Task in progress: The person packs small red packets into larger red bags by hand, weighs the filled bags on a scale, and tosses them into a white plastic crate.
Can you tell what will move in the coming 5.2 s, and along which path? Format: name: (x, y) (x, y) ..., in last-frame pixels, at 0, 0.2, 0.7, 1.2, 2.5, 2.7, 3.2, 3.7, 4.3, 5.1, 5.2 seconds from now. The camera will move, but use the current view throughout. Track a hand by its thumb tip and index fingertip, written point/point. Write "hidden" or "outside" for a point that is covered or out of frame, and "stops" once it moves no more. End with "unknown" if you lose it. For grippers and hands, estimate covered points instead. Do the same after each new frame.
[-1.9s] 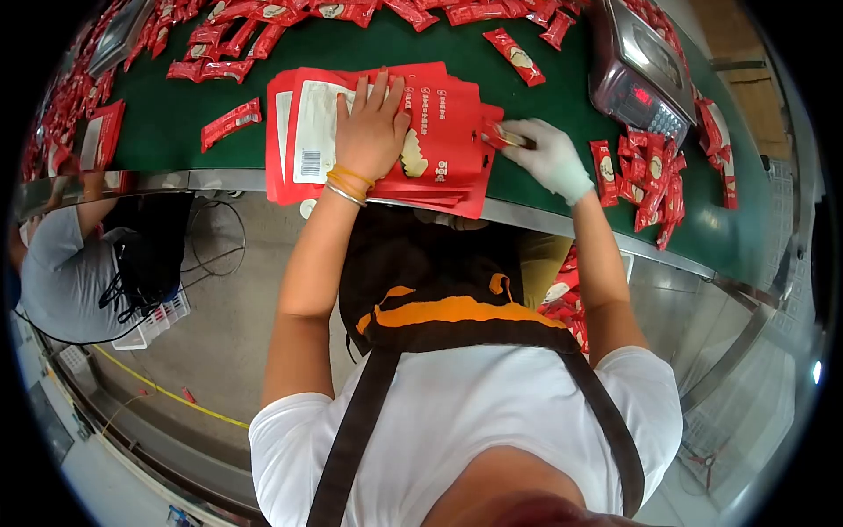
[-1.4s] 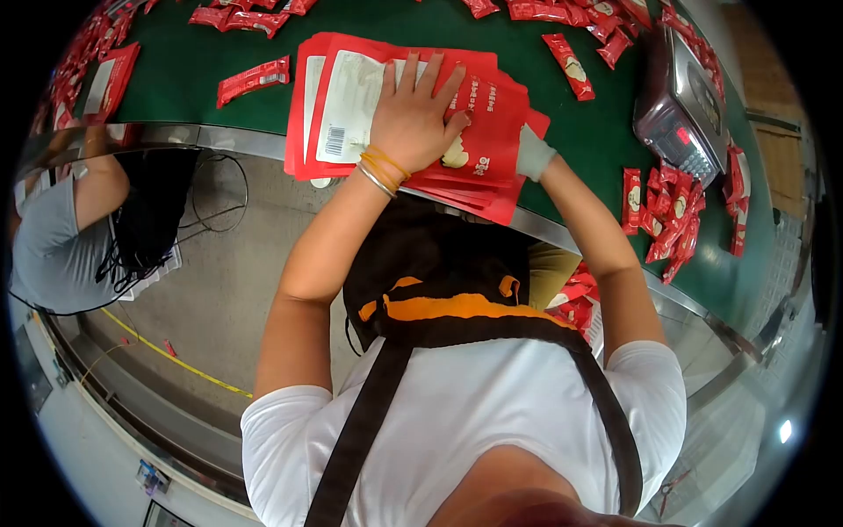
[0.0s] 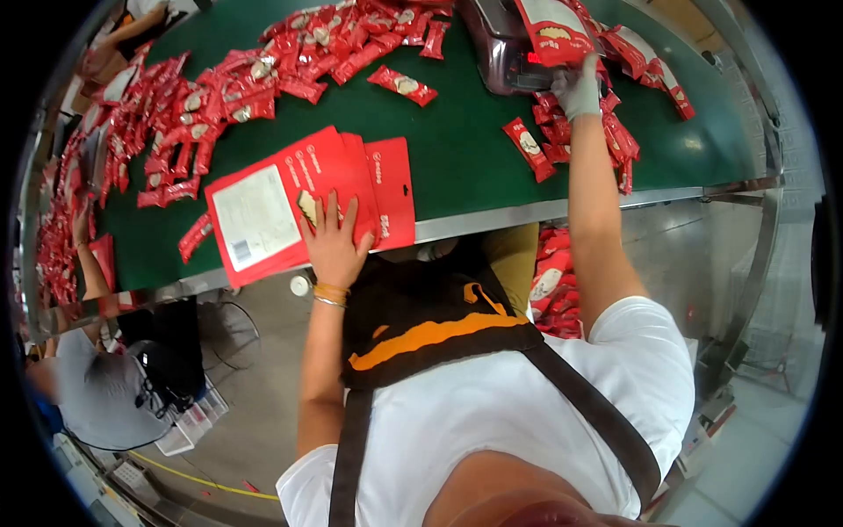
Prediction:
large red bag with white label: (283, 204) (283, 204) (283, 204) (283, 204) (278, 202) (279, 203) (282, 204) (279, 205) (304, 199) (367, 185) (369, 181)
stack of flat red bags: (314, 208) (314, 208) (314, 208) (314, 208) (314, 208) (314, 208) (314, 208) (314, 208) (314, 208) (342, 202) (345, 199)
handful of small red packets: (402, 86) (402, 86) (402, 86) (402, 86) (402, 86) (386, 81) (291, 83) (346, 160) hidden hidden hidden
left hand: (368, 229)/(353, 195) (366, 227)/(350, 195) (366, 224)/(349, 195) (368, 222)/(355, 194) (352, 207)/(340, 188) (347, 186)/(338, 183) (338, 179)/(326, 172) (331, 189)/(329, 191) (363, 189)/(359, 187) (268, 193)/(244, 180) (271, 185)/(247, 172)
right hand: (594, 51)/(564, 49) (549, 115)/(522, 121) (520, 132)/(501, 141) (678, 78)/(669, 78) (470, 133)/(467, 115) (393, 93)/(388, 69) (297, 93)/(280, 71) (366, 175)/(347, 136) (349, 183)/(337, 172) (386, 196)/(370, 182) (394, 199)/(378, 184)

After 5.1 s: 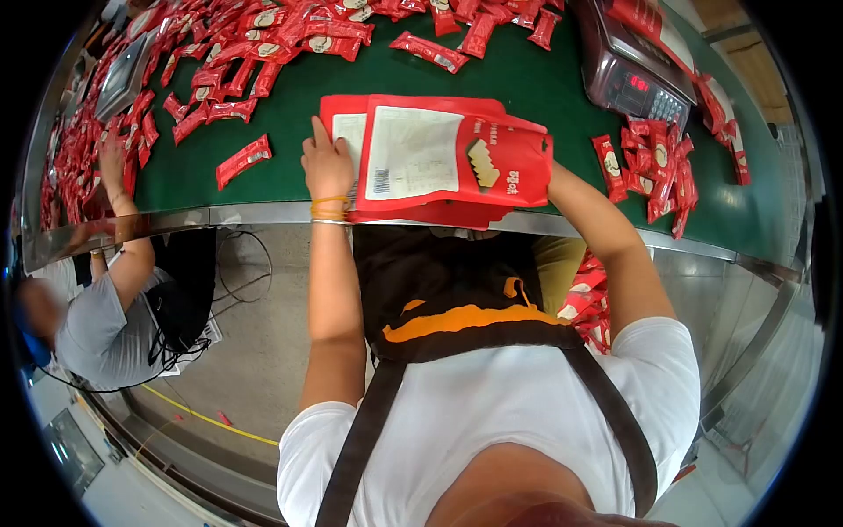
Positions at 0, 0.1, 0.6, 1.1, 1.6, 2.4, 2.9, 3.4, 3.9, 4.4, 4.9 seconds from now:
large red bag with white label: (450, 155) (454, 153) (445, 153) (431, 155) (429, 152) (436, 159) (435, 160) (434, 161) (437, 159) (433, 159) (431, 156)
handful of small red packets: (429, 51) (429, 51) (429, 51) (429, 51) (434, 5) (542, 105) (554, 125) hidden hidden hidden hidden
handful of small red packets: (609, 167) (609, 167) (609, 167) (609, 167) (609, 167) (609, 167) (609, 167) (609, 167) (626, 155) (577, 164) hidden
left hand: (339, 135)/(312, 114) (346, 127)/(319, 106) (428, 109)/(426, 105) (432, 132)/(420, 95) (433, 135)/(425, 98) (434, 133)/(423, 101) (433, 130)/(419, 100) (440, 135)/(431, 96) (441, 135)/(436, 101) (435, 130)/(428, 96) (441, 131)/(430, 90)
right hand: (470, 174)/(455, 154) (479, 180)/(463, 158) (462, 183)/(446, 156) (490, 174)/(473, 147) (435, 33)/(432, 7) (554, 123)/(562, 88) (573, 158)/(573, 126) (469, 171)/(462, 162) (643, 168)/(657, 151) (580, 197)/(578, 166) (453, 147)/(438, 127)

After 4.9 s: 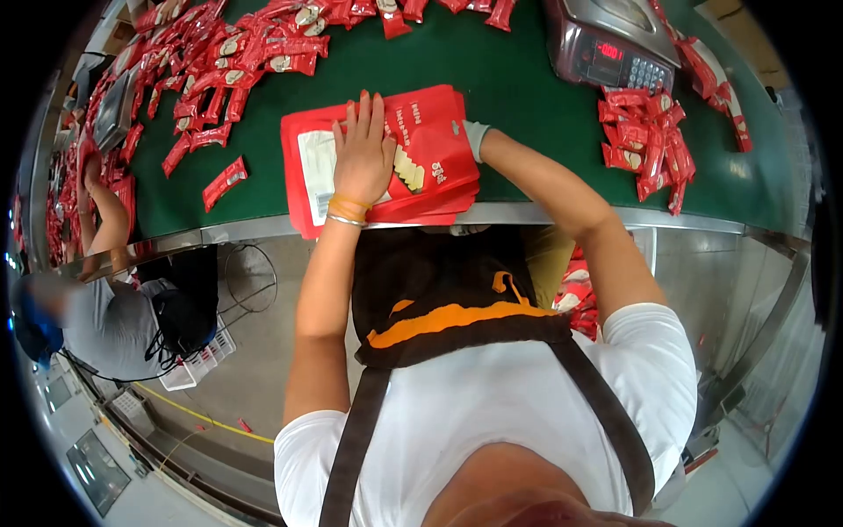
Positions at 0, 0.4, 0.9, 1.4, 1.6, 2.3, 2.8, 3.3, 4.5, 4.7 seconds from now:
large red bag with white label: (382, 158) (373, 163) (367, 153) (363, 156) (367, 162) (358, 163) (366, 156) (523, 13) (628, 30) (629, 29)
small red packet: hidden hidden hidden (444, 36) (520, 129) hidden hidden hidden hidden hidden
left hand: (392, 131)/(376, 93) (397, 142)/(386, 107) (393, 139)/(386, 105) (391, 141)/(382, 106) (393, 140)/(382, 107) (412, 144)/(394, 104) (390, 104)/(384, 100) (426, 111)/(428, 85) (437, 192)/(426, 159) (437, 193)/(426, 160)
right hand: (409, 145)/(394, 127) (430, 163)/(424, 143) (448, 88)/(444, 94) (443, 29)/(443, 15) (530, 135)/(522, 115) (400, 157)/(385, 132) (422, 133)/(412, 103) (573, 26)/(568, 18) (599, 116)/(583, 116) (675, 80)/(639, 78)

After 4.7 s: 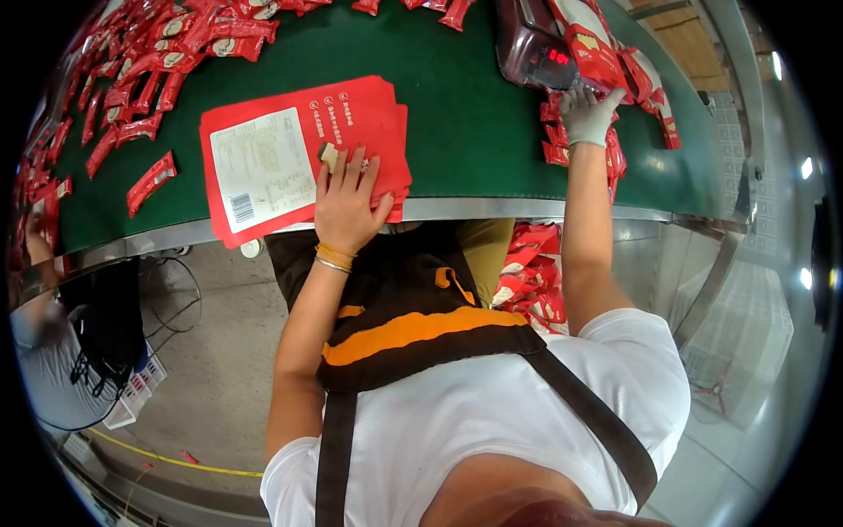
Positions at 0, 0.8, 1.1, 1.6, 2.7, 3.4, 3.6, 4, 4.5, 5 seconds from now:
large red bag with white label: (586, 40) (479, 48) (335, 217) (376, 166) (382, 168) (381, 169) (376, 171) (369, 168) (514, 14) (586, 33)
small red packet: hidden hidden hidden hidden (358, 29) (358, 29) (358, 29) (358, 29) (358, 29) (367, 6)
left hand: (386, 188)/(376, 154) (318, 156)/(293, 109) (331, 177)/(310, 139) (361, 154)/(351, 118) (358, 152)/(352, 117) (359, 151)/(348, 117) (363, 152)/(350, 118) (403, 121)/(395, 112) (413, 89)/(406, 55) (376, 39)/(370, 16)
right hand: (623, 87)/(584, 83) (547, 80)/(533, 58) (399, 174)/(387, 157) (471, 127)/(445, 110) (481, 73)/(485, 43) (486, 162)/(474, 144) (418, 149)/(403, 135) (438, 138)/(427, 131) (566, 40)/(570, 27) (626, 109)/(596, 103)

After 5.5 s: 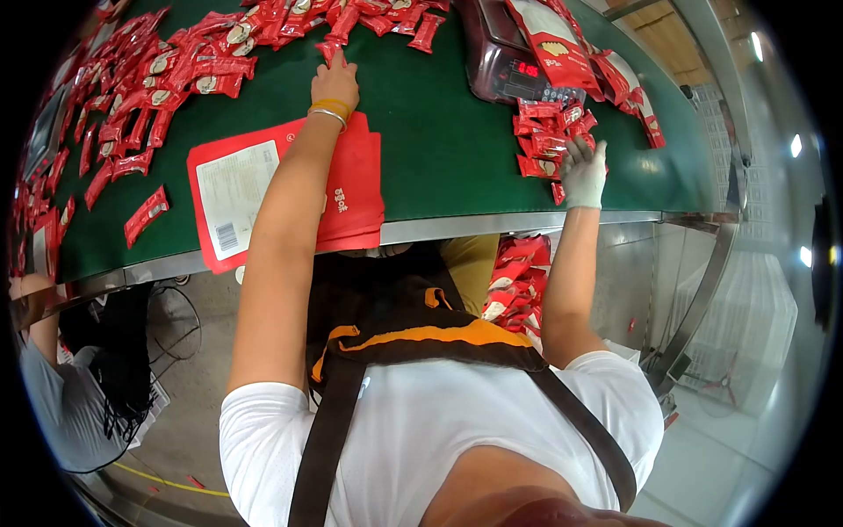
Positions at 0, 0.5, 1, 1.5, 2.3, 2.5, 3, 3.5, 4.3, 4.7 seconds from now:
large red bag with white label: (553, 42) (562, 210) (546, 328) hidden hidden hidden hidden hidden hidden hidden
small red packet: (329, 54) (370, 102) (417, 161) (417, 161) (406, 49) (405, 54) (430, 64) hidden hidden hidden
bunch of small red packets: hidden hidden hidden hidden (232, 32) (251, 29) (344, 33) (408, 60) (437, 112) (439, 141)

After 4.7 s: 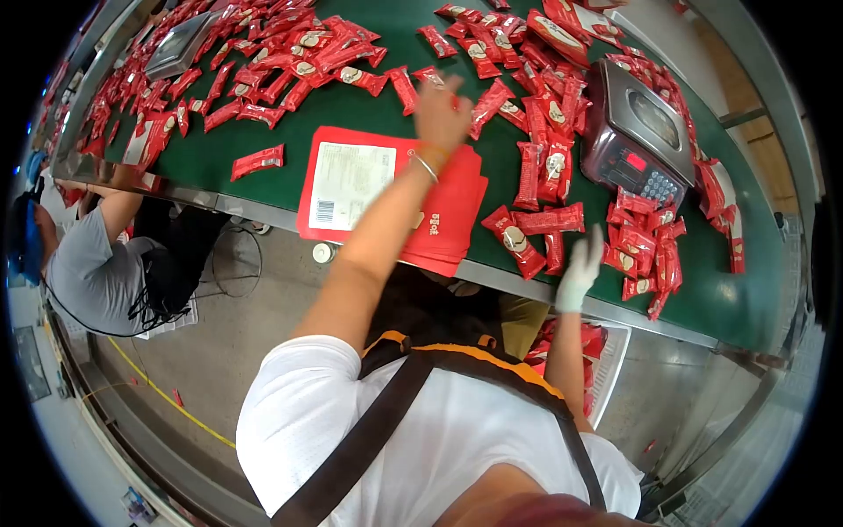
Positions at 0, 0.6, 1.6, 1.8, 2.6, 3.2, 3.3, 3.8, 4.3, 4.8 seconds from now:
bunch of small red packets: (537, 204) (548, 202) (526, 230) stops
left hand: (470, 100)/(461, 79) (528, 147)/(523, 134) unknown
right hand: (574, 237)/(590, 219) (515, 250)/(547, 225) (526, 249)/(565, 236) (522, 248)/(562, 232) (540, 257)/(587, 248) unknown

